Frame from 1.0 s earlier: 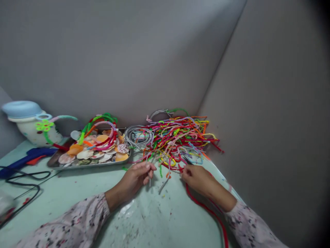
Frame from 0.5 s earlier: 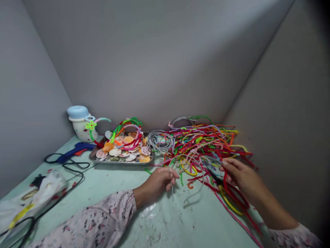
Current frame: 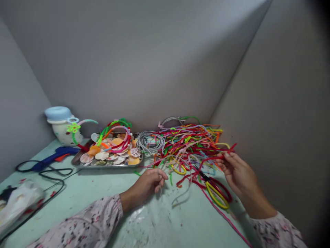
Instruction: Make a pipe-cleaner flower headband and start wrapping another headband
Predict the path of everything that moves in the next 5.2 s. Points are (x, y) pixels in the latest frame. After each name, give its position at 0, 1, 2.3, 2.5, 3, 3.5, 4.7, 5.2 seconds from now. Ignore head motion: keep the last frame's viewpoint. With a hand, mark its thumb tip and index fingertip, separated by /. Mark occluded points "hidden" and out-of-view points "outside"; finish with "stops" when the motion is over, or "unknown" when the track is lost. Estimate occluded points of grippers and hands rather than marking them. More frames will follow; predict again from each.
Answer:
thin gray headband: (176, 158) (178, 158) (188, 181) (190, 187) (181, 185) (175, 188) stops
pale pink pipe cleaner: hidden (197, 160) (193, 167) (192, 171) (187, 168) (189, 172) (204, 180) (190, 176)
left hand: (162, 178)/(167, 179) (165, 180)/(169, 180) (173, 178)/(172, 187) (177, 193)/(177, 198) (168, 205)/(170, 209) (164, 195)/(169, 210) (168, 208)/(166, 211) (174, 222)/(171, 221)
right hand: (223, 155)/(225, 154) (205, 162)/(202, 161) (199, 160)/(201, 159) (199, 162)/(203, 162) (194, 173)/(190, 173) (177, 188)/(174, 193) (181, 192)/(179, 196) (182, 190)/(178, 196)

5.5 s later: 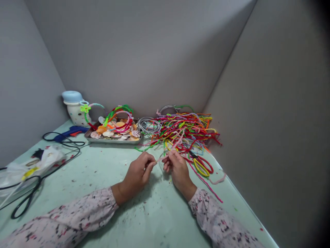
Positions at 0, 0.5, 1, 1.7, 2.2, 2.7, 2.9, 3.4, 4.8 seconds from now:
pale pink pipe cleaner: (176, 145) (176, 144) (186, 140) (187, 143) (179, 143) (175, 146) (174, 145) (175, 143) (174, 146)
left hand: (155, 163)/(155, 166) (156, 161)/(157, 162) (159, 163)/(156, 170) (158, 160)/(159, 170) (161, 167)/(160, 171) (156, 167)/(155, 171) (159, 166)/(157, 171) (160, 167)/(161, 172) (160, 172)/(158, 176)
right hand: (170, 152)/(168, 157) (165, 156)/(163, 160) (164, 158)/(162, 161) (162, 158)/(161, 161) (164, 156)/(161, 160) (164, 155)/(162, 160) (165, 155)/(162, 160) (163, 157)/(161, 163) (168, 153)/(167, 158)

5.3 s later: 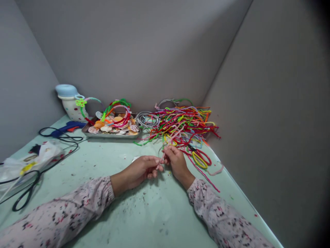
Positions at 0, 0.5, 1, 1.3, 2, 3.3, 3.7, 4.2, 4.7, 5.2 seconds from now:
left hand: (161, 160)/(164, 163) (162, 163)/(160, 166) (162, 166)/(162, 168) (162, 166)/(161, 170) (160, 160)/(163, 167) (157, 159)/(156, 166) (157, 161)/(155, 166) (158, 156)/(159, 161) (158, 158)/(160, 164) (158, 161)/(159, 164)
right hand: (166, 147)/(164, 154) (165, 148)/(165, 154) (170, 145)/(167, 149) (171, 144)/(170, 150) (172, 144)/(171, 150) (166, 148)/(163, 149) (163, 149)/(164, 154) stops

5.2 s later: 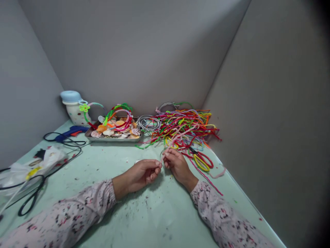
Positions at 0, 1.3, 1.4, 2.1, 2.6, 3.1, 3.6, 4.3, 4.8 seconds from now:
pale pink pipe cleaner: (176, 138) (181, 144) (180, 144) (176, 142) (176, 143) (176, 144) (176, 144) (175, 142) (175, 147)
left hand: (160, 165)/(161, 167) (159, 160)/(160, 166) (160, 161)/(160, 166) (159, 164)/(158, 169) (158, 166)/(155, 172) (159, 166)/(155, 174) (159, 163)/(159, 170) (162, 162)/(160, 169) (163, 167)/(160, 172)
right hand: (166, 153)/(164, 156) (164, 154)/(165, 157) (165, 154)/(165, 157) (169, 150)/(167, 152) (169, 150)/(172, 155) (168, 150)/(170, 156) (169, 150)/(170, 156) (162, 156)/(164, 161) (172, 148)/(170, 152)

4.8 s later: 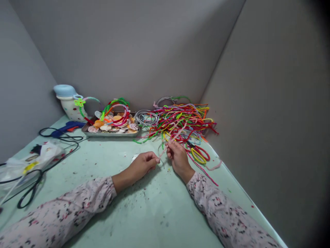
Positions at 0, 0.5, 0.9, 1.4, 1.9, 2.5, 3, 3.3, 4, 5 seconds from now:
pale pink pipe cleaner: (172, 140) (168, 144) stops
right hand: (169, 141)/(167, 146) (166, 143)/(165, 148) (165, 145)/(164, 151) (164, 145)/(164, 149) (168, 141)/(166, 146) (170, 143)/(167, 144) (165, 146)/(164, 150) (165, 145)/(167, 151) (165, 149)/(163, 150) (164, 150)/(161, 150)

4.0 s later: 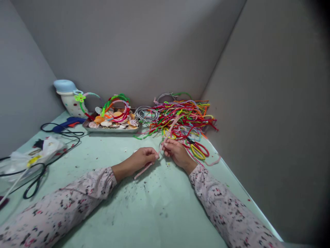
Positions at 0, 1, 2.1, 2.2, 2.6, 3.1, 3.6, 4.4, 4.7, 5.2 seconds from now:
pale pink pipe cleaner: (167, 138) (168, 139) (171, 138) (171, 138) (172, 138) (172, 139) (172, 140) (173, 140) stops
right hand: (164, 144)/(162, 145) (164, 146)/(161, 145) (167, 139)/(168, 144) (168, 139)/(168, 144) (169, 137)/(170, 142) (171, 136)/(173, 141) (174, 135)/(175, 140) (175, 135)/(176, 140) stops

